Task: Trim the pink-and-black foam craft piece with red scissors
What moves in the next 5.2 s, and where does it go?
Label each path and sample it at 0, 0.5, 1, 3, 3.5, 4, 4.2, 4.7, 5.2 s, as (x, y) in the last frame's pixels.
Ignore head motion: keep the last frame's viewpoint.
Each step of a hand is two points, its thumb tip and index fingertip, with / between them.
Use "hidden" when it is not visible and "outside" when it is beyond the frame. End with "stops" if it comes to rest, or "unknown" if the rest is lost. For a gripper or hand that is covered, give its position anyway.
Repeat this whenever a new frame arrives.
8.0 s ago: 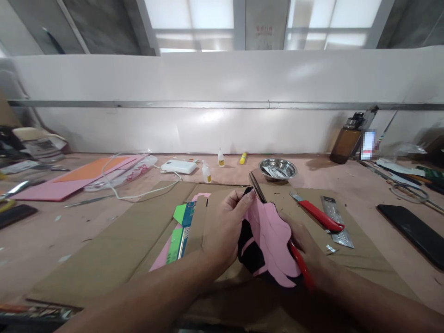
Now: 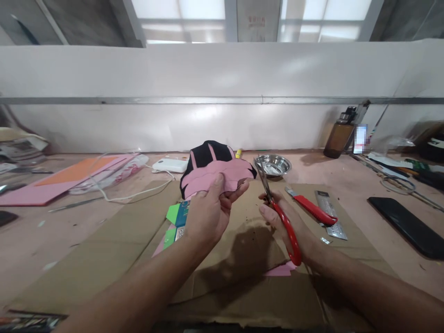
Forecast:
pink-and-black foam craft piece: (215, 171) (225, 178) (218, 171) stops
red-handled scissors: (275, 208) (275, 202) (275, 196) (269, 204) stops
left hand: (226, 172)/(224, 184) (239, 182)/(233, 189) (227, 173)/(226, 182) (224, 173)/(228, 185) (224, 173)/(230, 183) (224, 172)/(229, 185) (223, 172)/(229, 183) (224, 172)/(232, 182) (225, 172)/(227, 186)

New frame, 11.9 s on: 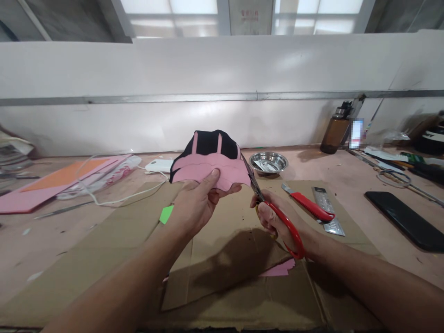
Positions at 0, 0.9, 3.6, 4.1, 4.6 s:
pink-and-black foam craft piece: (210, 163) (211, 163) (232, 225) (240, 220) (251, 228)
left hand: (221, 170)/(225, 179) (223, 170)/(225, 179) (237, 188)/(231, 191) (238, 188)/(230, 192) (246, 190)/(238, 195)
right hand: (256, 204)/(258, 214) (254, 207)/(256, 212) (254, 219)/(256, 221) unknown

